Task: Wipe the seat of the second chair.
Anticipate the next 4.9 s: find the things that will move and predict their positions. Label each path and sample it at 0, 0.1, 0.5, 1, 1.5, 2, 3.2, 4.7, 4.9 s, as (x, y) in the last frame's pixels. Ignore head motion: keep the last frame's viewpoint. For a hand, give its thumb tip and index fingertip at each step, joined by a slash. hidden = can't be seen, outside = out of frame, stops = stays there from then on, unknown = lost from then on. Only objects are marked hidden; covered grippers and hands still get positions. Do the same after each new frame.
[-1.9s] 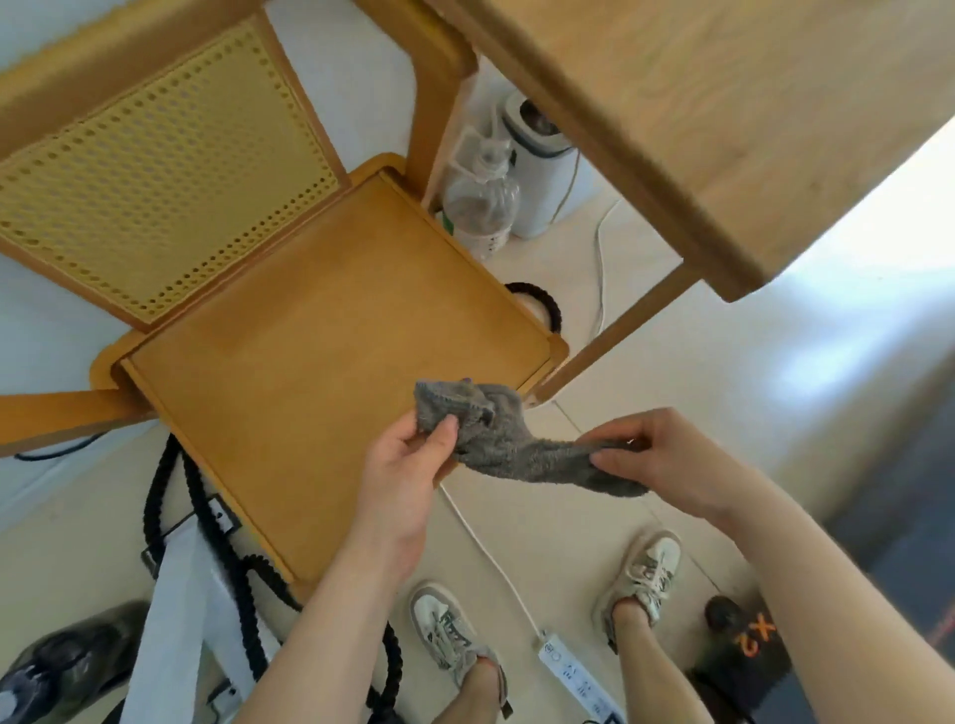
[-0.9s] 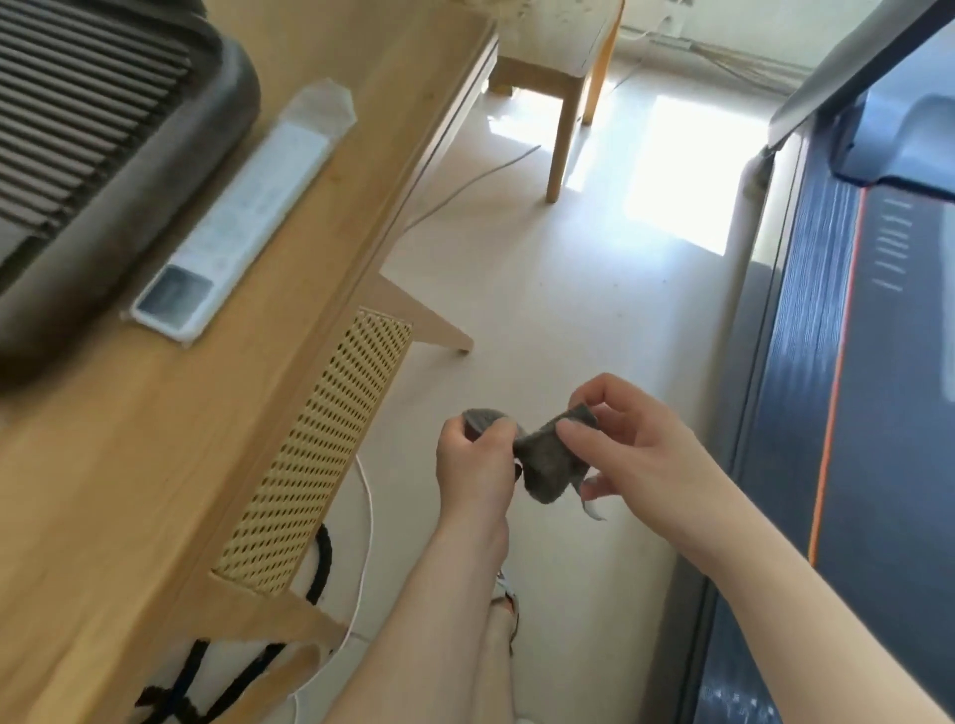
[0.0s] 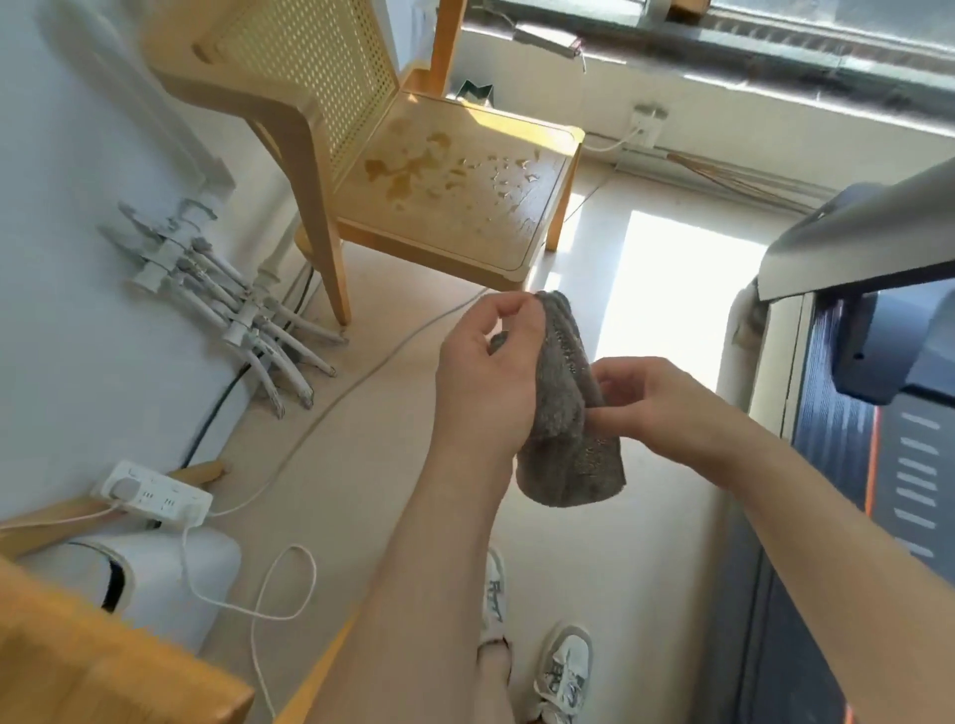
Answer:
gray cleaning cloth: (564, 411) (549, 339) (512, 197) (573, 123) (564, 106) (533, 153) (533, 158) (467, 126) (454, 150)
left hand: (530, 289)/(547, 296) (506, 218)/(522, 224) (473, 133)/(485, 149) (554, 116)/(566, 123) (538, 119)/(534, 125) (509, 191)/(493, 194) (467, 225)/(455, 201) (493, 138)/(466, 131) (440, 184)/(421, 177)
right hand: (568, 422)/(562, 410) (568, 371)/(565, 371) (585, 210)/(595, 216) (577, 68)/(572, 101) (578, 83)/(572, 70) (522, 165)/(524, 136) (532, 178)/(517, 159) (489, 125)/(473, 122) (448, 171)/(439, 153)

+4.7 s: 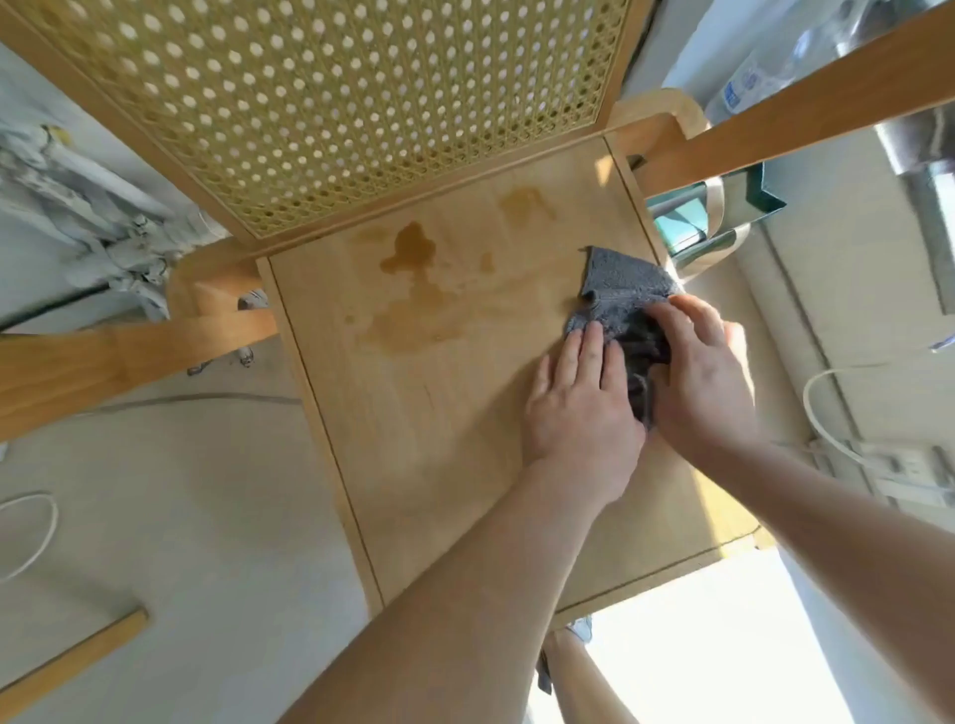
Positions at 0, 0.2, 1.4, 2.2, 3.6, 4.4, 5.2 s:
gray cleaning cloth: (624, 321) (553, 350) (601, 507) (610, 342) (365, 384) (560, 257) (625, 331)
left hand: (630, 401)/(612, 332) (452, 405)/(447, 350) (502, 573)/(532, 509) (561, 412)/(582, 341) (305, 394)/(312, 335) (465, 304)/(471, 252) (527, 331)/(537, 261)
right hand: (659, 359)/(649, 312) (499, 382)/(530, 321) (565, 553)/(591, 488) (596, 329)/(639, 264) (330, 447)/(334, 382) (487, 264)/(523, 215) (655, 296)/(691, 283)

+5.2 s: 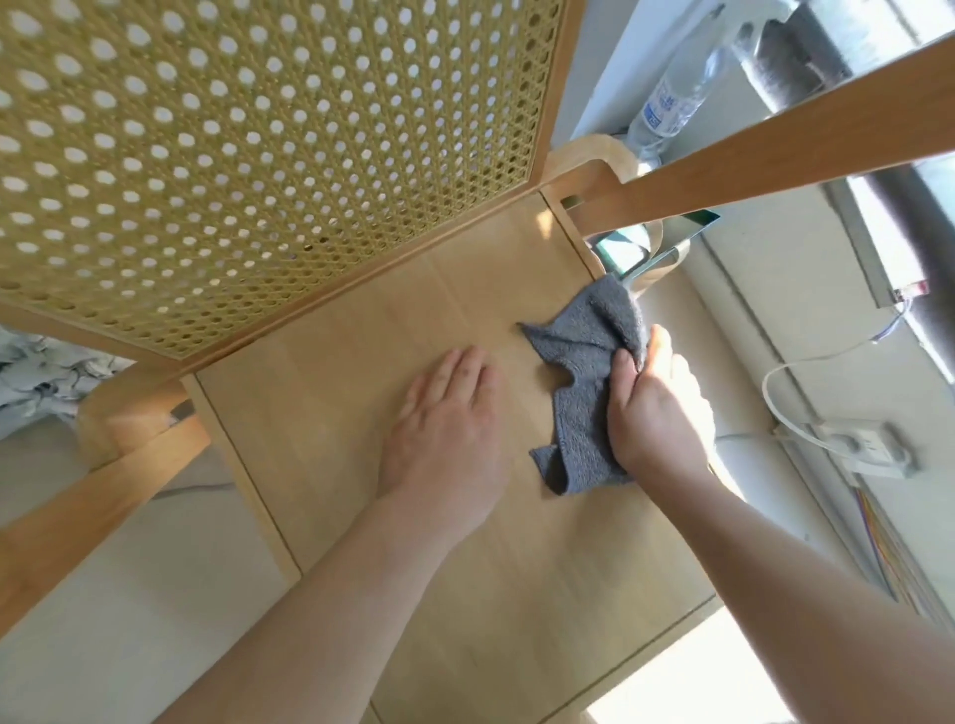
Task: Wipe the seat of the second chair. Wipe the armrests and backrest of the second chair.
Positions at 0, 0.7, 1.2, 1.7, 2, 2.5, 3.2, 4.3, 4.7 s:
gray cleaning cloth: (592, 385) (316, 400) (333, 405) (408, 353) (377, 421) (501, 237) (694, 483) (52, 642) outside
left hand: (495, 414)/(493, 338) (282, 492)/(260, 424) (278, 517)/(275, 469) (312, 463)/(329, 398) (426, 440)/(413, 386) (501, 295)/(491, 248) (669, 564)/(708, 502) (202, 607)/(228, 457) unknown
right hand: (617, 350)/(649, 327) (297, 390)/(277, 363) (337, 443)/(360, 368) (434, 382)/(441, 323) (452, 466)/(434, 438) (540, 278)/(536, 229) (691, 534)/(725, 495) (183, 599)/(151, 654) unknown

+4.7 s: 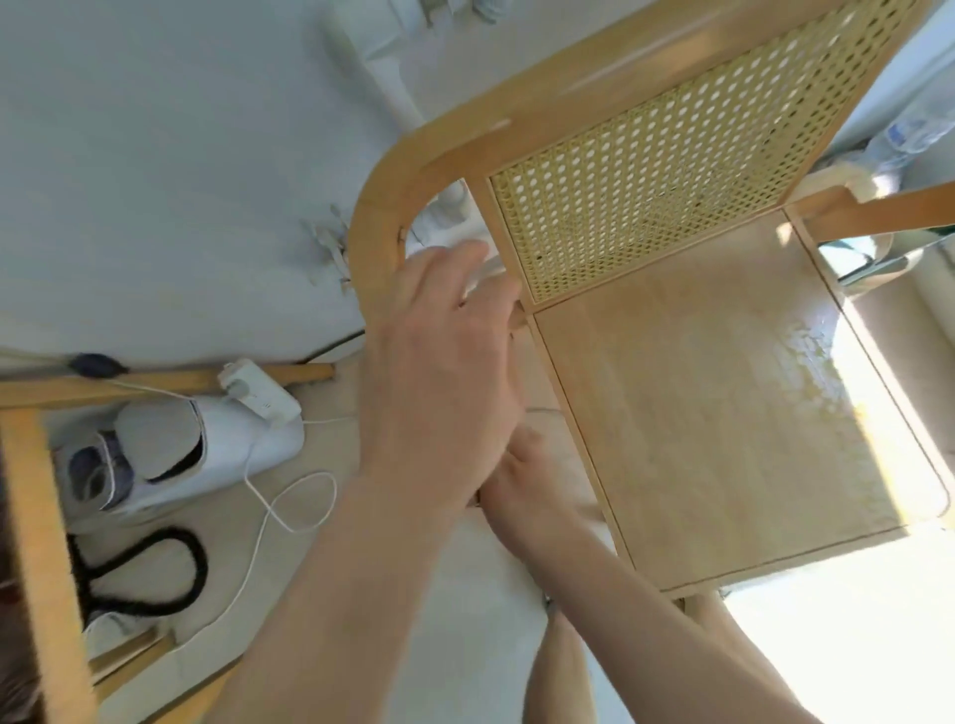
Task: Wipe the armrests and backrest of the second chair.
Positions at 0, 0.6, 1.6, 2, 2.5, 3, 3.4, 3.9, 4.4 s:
gray cleaning cloth: (490, 368) (359, 286) (372, 268) (385, 343) (599, 109) (550, 127) (460, 159) (639, 64) (509, 134)
left hand: (488, 330)/(515, 289) (349, 342)/(344, 303) (354, 360)/(395, 347) (349, 349)/(332, 314) (370, 137)/(395, 155) (345, 156)/(376, 197) (349, 148)/(379, 189) (359, 142)/(380, 187) (373, 140)/(388, 183)
right hand: (456, 417)/(418, 433) (365, 416)/(356, 330) (366, 224)/(362, 173) (340, 316)/(372, 295) (597, 15)/(627, 17) (553, 119)/(583, 57) (451, 189)/(473, 121) (624, 121)/(680, 44) (512, 171)/(551, 108)

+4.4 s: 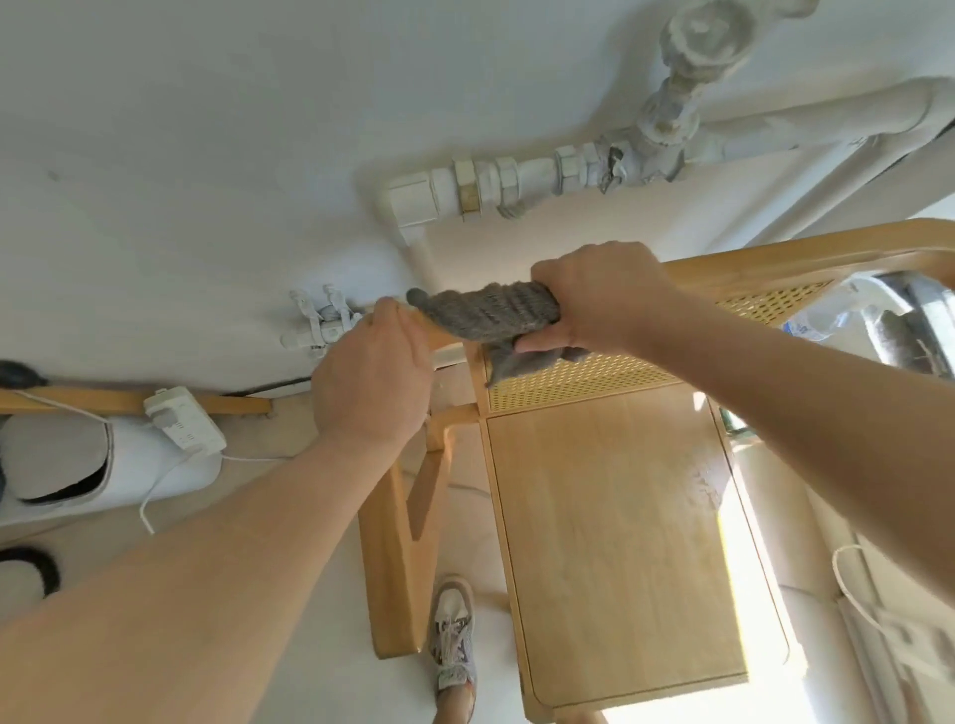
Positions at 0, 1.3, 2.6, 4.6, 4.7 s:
gray cleaning cloth: (507, 319) (653, 298) outside hidden (720, 370)
left hand: (397, 306)/(399, 335) (639, 245)/(612, 292) (885, 221)/(792, 243) (823, 242)/(801, 242) (864, 232)/(808, 245)
right hand: (504, 350)/(544, 309) (624, 326)/(675, 287) (953, 431)/outside unknown

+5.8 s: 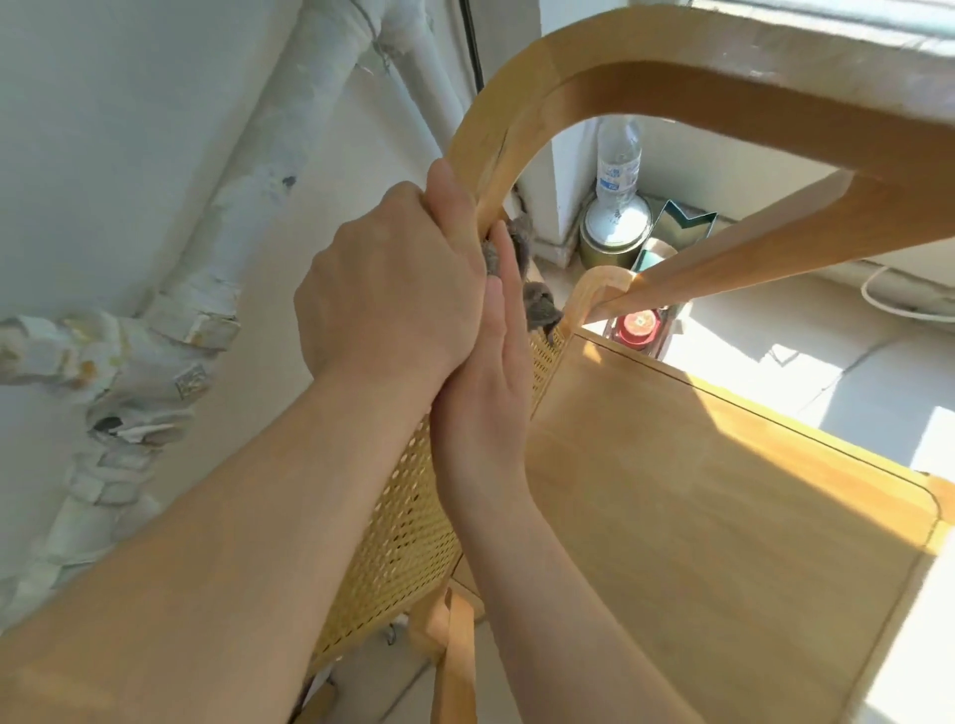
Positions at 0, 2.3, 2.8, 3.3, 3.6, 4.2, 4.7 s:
gray cleaning cloth: (527, 284) (456, 476) (435, 494) (419, 523) (466, 514) (405, 568) (413, 476)
right hand: (488, 283)/(505, 216) (459, 471)/(495, 431) (447, 470)/(507, 456) (431, 519)/(457, 480) (467, 514)/(484, 488) (427, 567)/(406, 555) (383, 498)/(406, 442)

